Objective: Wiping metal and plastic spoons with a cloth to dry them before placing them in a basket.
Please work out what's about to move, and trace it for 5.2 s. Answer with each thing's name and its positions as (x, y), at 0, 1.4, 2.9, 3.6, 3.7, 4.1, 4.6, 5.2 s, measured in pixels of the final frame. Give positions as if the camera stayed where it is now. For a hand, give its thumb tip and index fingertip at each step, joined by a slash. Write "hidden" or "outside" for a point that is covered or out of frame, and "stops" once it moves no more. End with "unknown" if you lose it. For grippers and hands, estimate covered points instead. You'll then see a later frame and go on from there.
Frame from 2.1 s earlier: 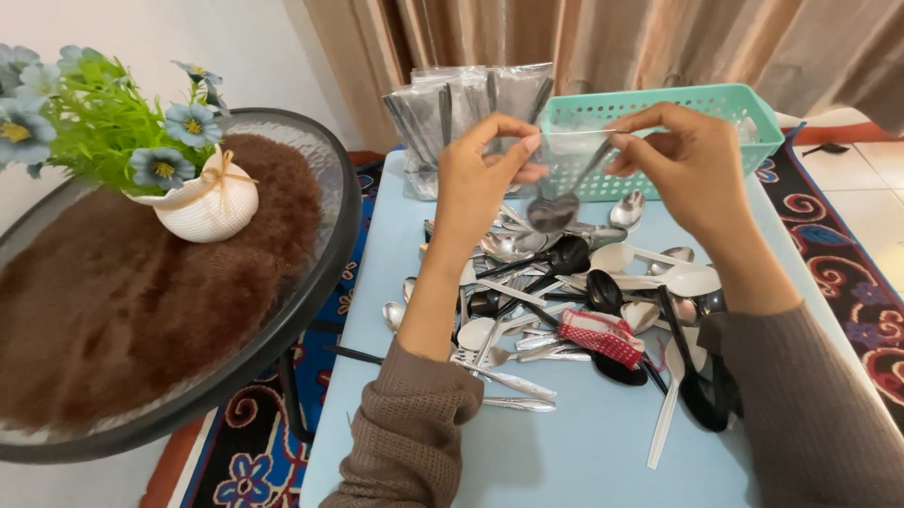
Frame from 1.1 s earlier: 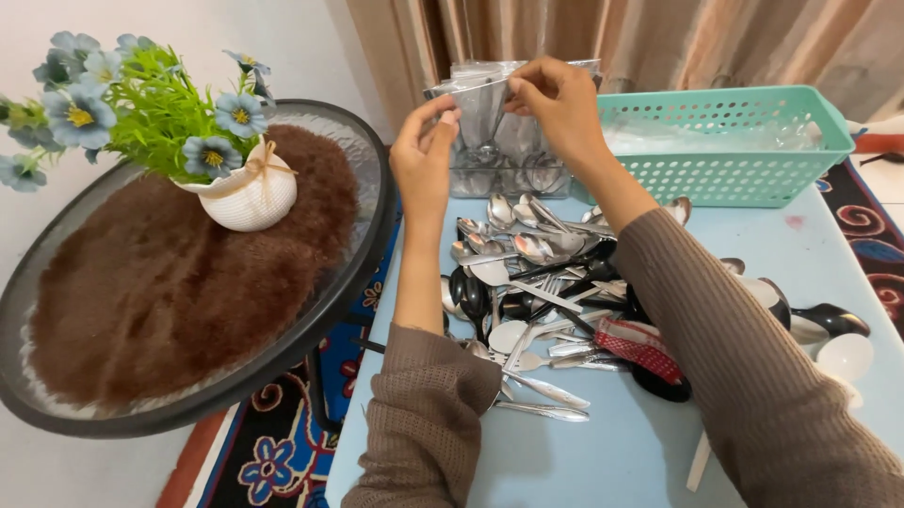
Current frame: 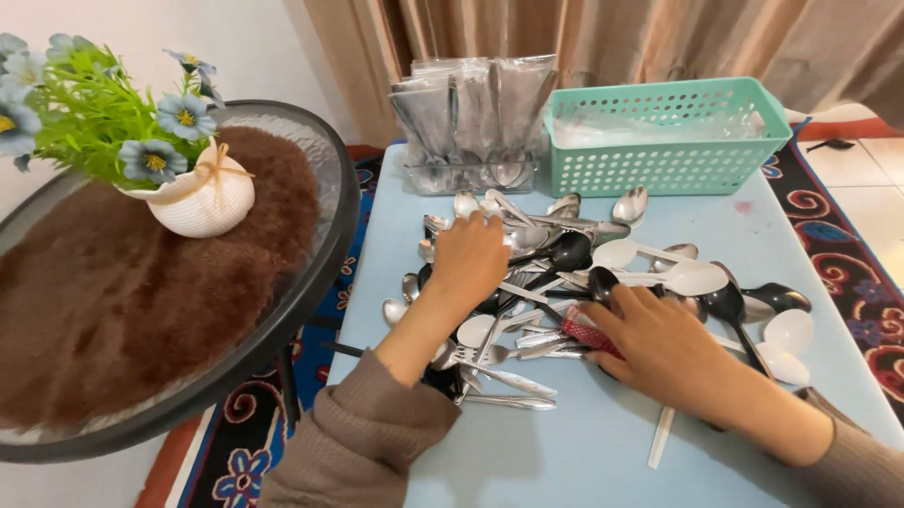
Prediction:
red and white checked cloth: (585, 329) (583, 359) (591, 276) (576, 293) (570, 305) (575, 294) (569, 300) (580, 284)
left hand: (504, 248)/(490, 234) (591, 326)/(601, 313) (563, 337)/(569, 295) (566, 338)/(586, 302) (562, 336)/(584, 309) (566, 340)/(583, 306) (565, 341)/(580, 340) (567, 341)/(578, 298)
right hand: (591, 359)/(587, 315) (574, 373)/(558, 368) (612, 293)/(597, 268) (594, 320)/(577, 284) (588, 331)/(568, 295) (594, 324)/(573, 287) (592, 323)/(571, 293) (603, 308)/(582, 280)

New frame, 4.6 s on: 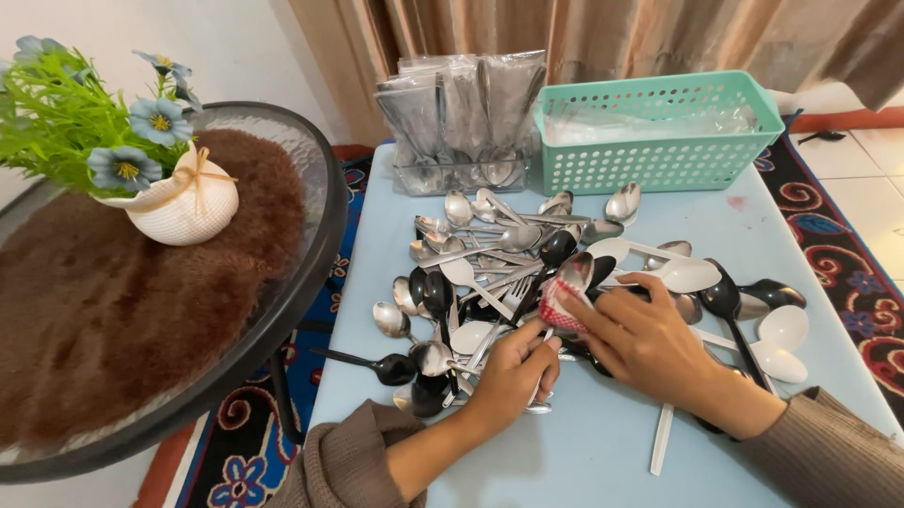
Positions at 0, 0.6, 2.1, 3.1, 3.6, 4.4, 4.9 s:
red and white checked cloth: (561, 303) (571, 287) (580, 277) (575, 281) (577, 283) (567, 301) (574, 290)
left hand: (558, 344)/(573, 343) (559, 344)/(570, 300) (560, 345)/(562, 300) (559, 341)/(564, 298) (560, 345)/(566, 302) (560, 346)/(582, 316) (562, 350)/(573, 310)
right hand: (585, 326)/(562, 296) (595, 310)/(574, 282) (607, 297)/(585, 274) (604, 300)/(580, 273) (605, 308)/(584, 275) (588, 326)/(569, 292) (602, 313)/(580, 282)

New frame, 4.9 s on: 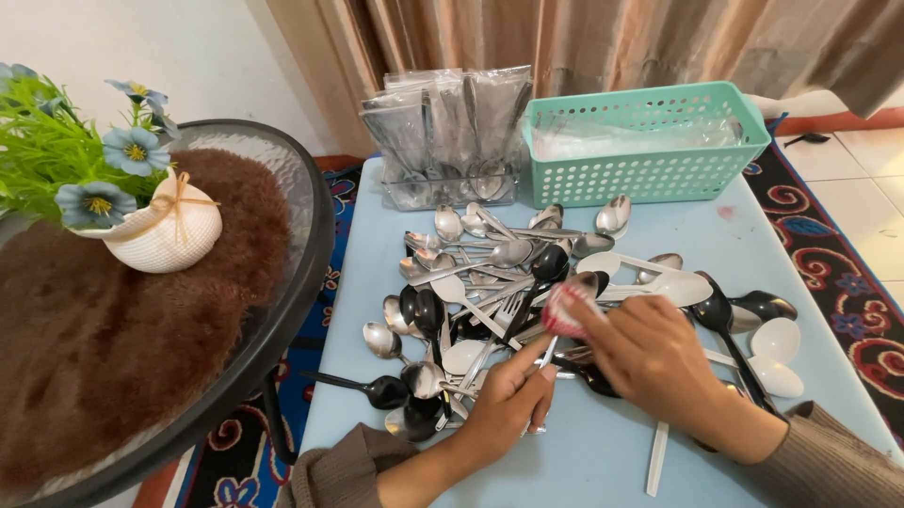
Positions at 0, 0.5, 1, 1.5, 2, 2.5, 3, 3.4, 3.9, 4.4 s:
red and white checked cloth: (565, 309) (576, 296) (580, 288) (558, 324) (534, 372) (529, 379) (526, 403) (534, 373) (538, 377) (532, 385)
metal spoon: (552, 341) (554, 339) (555, 332) (553, 336) (542, 318) (534, 317) (538, 321) stops
left hand: (554, 371)/(565, 329) (550, 369)/(560, 322) (551, 364)/(565, 320) (545, 354)/(566, 317) (500, 322)/(557, 301) (500, 322)/(542, 297) (502, 325)/(552, 306) stops
right hand: (594, 332)/(571, 301) (606, 316)/(585, 283) (613, 306)/(590, 279) (583, 351)/(563, 314) (566, 388)/(532, 359) (542, 406)/(527, 369) (542, 414)/(519, 397) (550, 401)/(531, 372) (547, 395)/(534, 377) (542, 410)/(530, 384)

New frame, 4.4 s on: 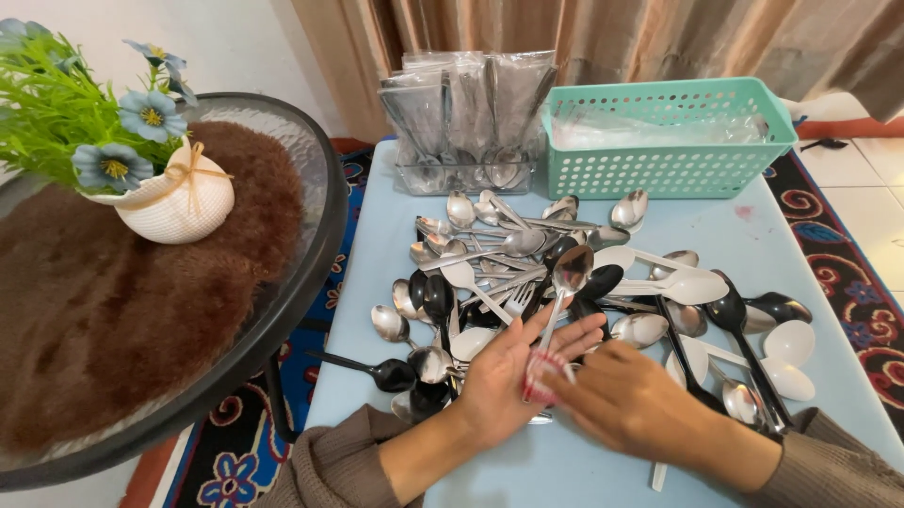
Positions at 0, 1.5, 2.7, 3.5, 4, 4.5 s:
red and white checked cloth: (545, 377) (543, 377) (630, 267) (583, 317) stops
metal spoon: (554, 315) (553, 315) (570, 322) (568, 339) stops
left hand: (521, 315)/(567, 300) (522, 315)/(565, 301) (555, 353)/(569, 318) (557, 356)/(575, 342) (560, 360)/(577, 358) (559, 359)/(579, 332)
right hand: (554, 403)/(543, 375) (552, 405)/(539, 376) (641, 292)/(635, 263) (608, 341)/(584, 311) (596, 352)/(579, 314) (595, 350)/(582, 307)

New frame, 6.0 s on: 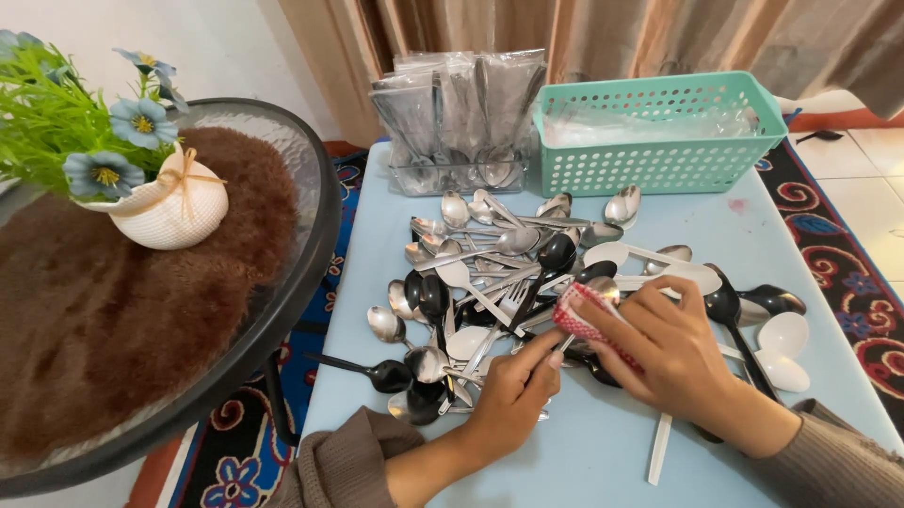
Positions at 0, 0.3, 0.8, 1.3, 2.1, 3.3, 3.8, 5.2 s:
red and white checked cloth: (582, 315) (614, 289) (579, 305) (536, 371) (557, 333) (533, 376) (540, 367) (571, 304)
metal spoon: (566, 340) (568, 331) (559, 327) (547, 308) (554, 309) (546, 307) (549, 306) (572, 340)
left hand: (556, 358)/(578, 333) (552, 356)/(569, 321) (547, 338)/(568, 310) (512, 313)/(556, 289) (524, 320)/(562, 291) (520, 323)/(551, 287) (528, 328)/(554, 287) (551, 352)/(543, 351)
right hand: (595, 335)/(577, 302) (611, 305)/(608, 273) (594, 333)/(585, 293) (554, 399)/(531, 366) (570, 358)/(555, 326) (550, 401)/(527, 368) (561, 396)/(536, 359) (585, 349)/(559, 320)

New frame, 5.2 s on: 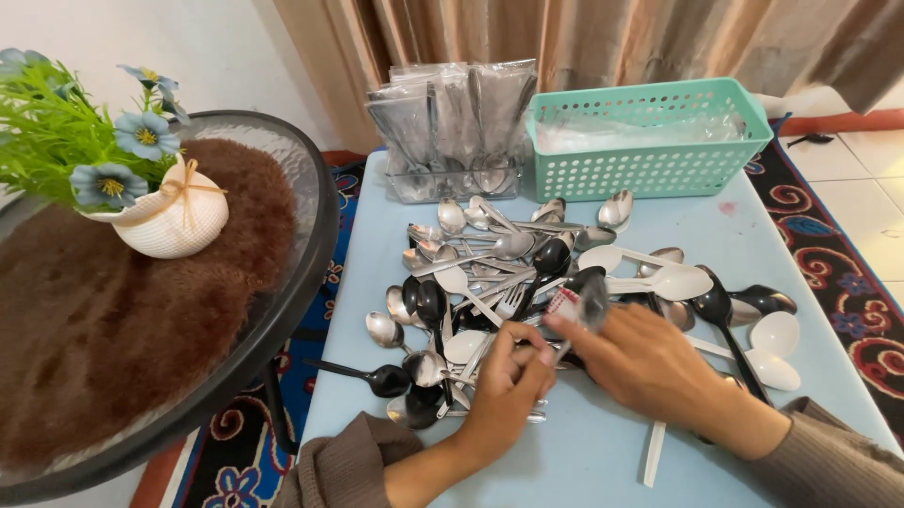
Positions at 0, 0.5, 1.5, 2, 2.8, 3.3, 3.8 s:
red and white checked cloth: (564, 305) (578, 321) stops
metal spoon: (568, 341) (690, 175) (805, 73) (826, 98) (726, 137) (748, 120) (650, 211)
empty clear plastic bag: hidden hidden (696, 71) (594, 99) (635, 131) (648, 119) (520, 189)
left hand: (547, 354)/(539, 352) (563, 368)/(566, 344) (604, 228)/(620, 216) (449, 111)/(455, 71) (622, 189)/(639, 188) (612, 179)/(632, 177) (454, 116)/(461, 96)
right hand: (580, 350)/(554, 321) (669, 161)/(692, 154) (758, 39)/(766, 9) (710, 73)/(713, 69) (640, 92)/(630, 112) (678, 53)/(666, 78) (577, 230)/(581, 247)

